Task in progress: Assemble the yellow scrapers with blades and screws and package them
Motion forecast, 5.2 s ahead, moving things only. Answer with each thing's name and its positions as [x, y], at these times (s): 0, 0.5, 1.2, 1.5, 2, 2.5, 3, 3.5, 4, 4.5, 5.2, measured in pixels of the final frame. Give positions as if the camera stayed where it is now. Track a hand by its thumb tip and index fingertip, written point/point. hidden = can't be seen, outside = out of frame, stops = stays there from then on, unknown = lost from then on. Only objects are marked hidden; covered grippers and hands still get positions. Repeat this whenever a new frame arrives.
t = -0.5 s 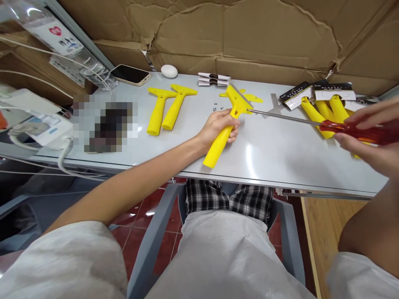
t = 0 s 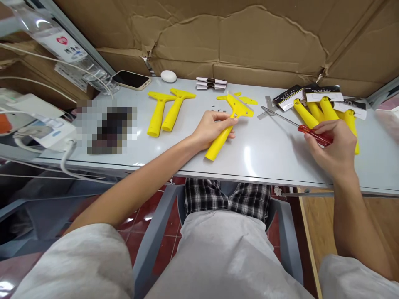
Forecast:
yellow plastic scraper: [226, 130] [230, 133] [238, 132] stops
red-handled screwdriver: [298, 127] [283, 124] [276, 123] [263, 126] [275, 117] [287, 127] stops
thin metal blade: [266, 114] [266, 114] [266, 114] [266, 114] [266, 114] [266, 114] [266, 114] [266, 114] [266, 114] [266, 114] [249, 111]
left hand: [242, 120]/[236, 124] [236, 126]/[231, 125] [241, 128]/[232, 134] [239, 131]/[233, 136] [218, 144]/[219, 133] [219, 145]/[219, 131] [227, 155]/[227, 138] [225, 152]/[224, 133] [216, 143]/[214, 130] [216, 143]/[213, 127] [219, 106]/[227, 103]
right hand: [305, 137]/[316, 133] [287, 132]/[291, 129] [273, 133]/[277, 124] [255, 143]/[255, 128] [282, 135]/[271, 127] [255, 143]/[258, 128] [250, 146]/[257, 130] [249, 146]/[257, 130] [250, 147]/[257, 130] [249, 146]/[257, 130] [256, 126]/[264, 129]

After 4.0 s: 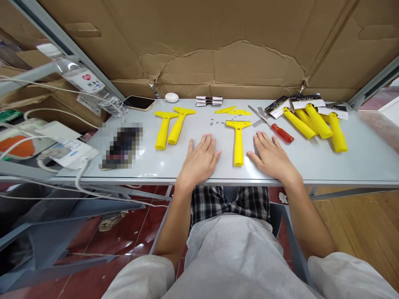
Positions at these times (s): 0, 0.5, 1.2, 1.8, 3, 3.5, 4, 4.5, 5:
yellow plastic scraper: [238, 140] [238, 140] [238, 140] [238, 143] [234, 129] [229, 129] [230, 136] stops
thin metal blade: [260, 122] [260, 122] [244, 120] [232, 119] [235, 101] [225, 104] [229, 114] [233, 118] [233, 116]
left hand: [217, 151]/[214, 139] [217, 151]/[213, 137] [218, 118]/[224, 116] [221, 121]/[225, 118] [225, 112]/[225, 103] [224, 112]/[224, 109] [226, 119]/[225, 116] [231, 120]/[231, 120] [237, 125]/[234, 119]
right hand: [248, 152]/[254, 137] [247, 152]/[253, 136] [252, 133]/[259, 135] [229, 133]/[239, 130] [231, 124]/[230, 114] [254, 111]/[248, 109] [247, 119]/[244, 120] [251, 120]/[244, 118] [251, 123]/[243, 119]

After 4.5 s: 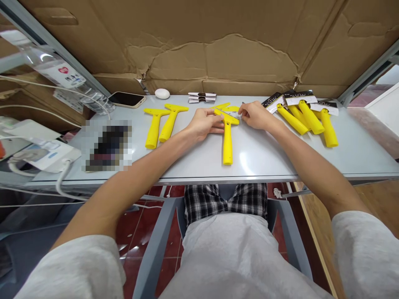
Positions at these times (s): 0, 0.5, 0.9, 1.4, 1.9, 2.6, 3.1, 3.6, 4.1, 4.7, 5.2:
left hand: [225, 117]/[224, 117] [231, 122]/[228, 116] [230, 125]/[227, 112] [232, 127]/[225, 110] [234, 139]/[234, 134] [225, 131]/[231, 124] [219, 128]/[226, 115] [214, 126]/[220, 113] [214, 126]/[221, 112] stops
right hand: [245, 117]/[238, 115] [245, 120]/[237, 116] [235, 119]/[236, 110] [236, 126]/[235, 117] [236, 124]/[237, 115] [234, 126]/[234, 117] [232, 123]/[235, 114] [235, 121]/[233, 114] [238, 118]/[233, 115] [241, 119]/[233, 120] [242, 120]/[233, 121]

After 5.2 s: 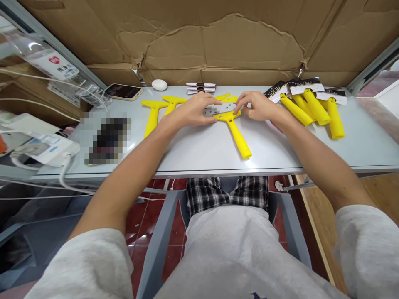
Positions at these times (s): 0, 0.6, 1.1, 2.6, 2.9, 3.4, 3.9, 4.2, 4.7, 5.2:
yellow plastic scraper: [235, 132] [234, 133] [234, 132] [234, 132] [235, 136] [224, 133] [229, 127] [224, 127] [220, 120] [228, 123]
thin metal blade: [224, 108] [226, 108] [227, 112] [227, 112] [231, 112] [237, 112] [240, 112] [237, 109] [237, 95] [241, 98]
left hand: [216, 120]/[222, 107] [217, 118]/[223, 107] [211, 101]/[212, 96] [226, 103]/[226, 101] [239, 124]/[238, 118] [230, 132]/[234, 128] [232, 129]/[242, 116] [229, 124]/[239, 112] [230, 115]/[232, 100] [235, 116]/[235, 102]
right hand: [243, 111]/[233, 113] [243, 109]/[235, 107] [240, 111]/[233, 109] [225, 102]/[226, 97] [239, 98]/[241, 97] [239, 99]/[240, 99] [238, 101]/[239, 98] [237, 99]/[240, 95] [235, 95]/[240, 92] [234, 100]/[237, 96]

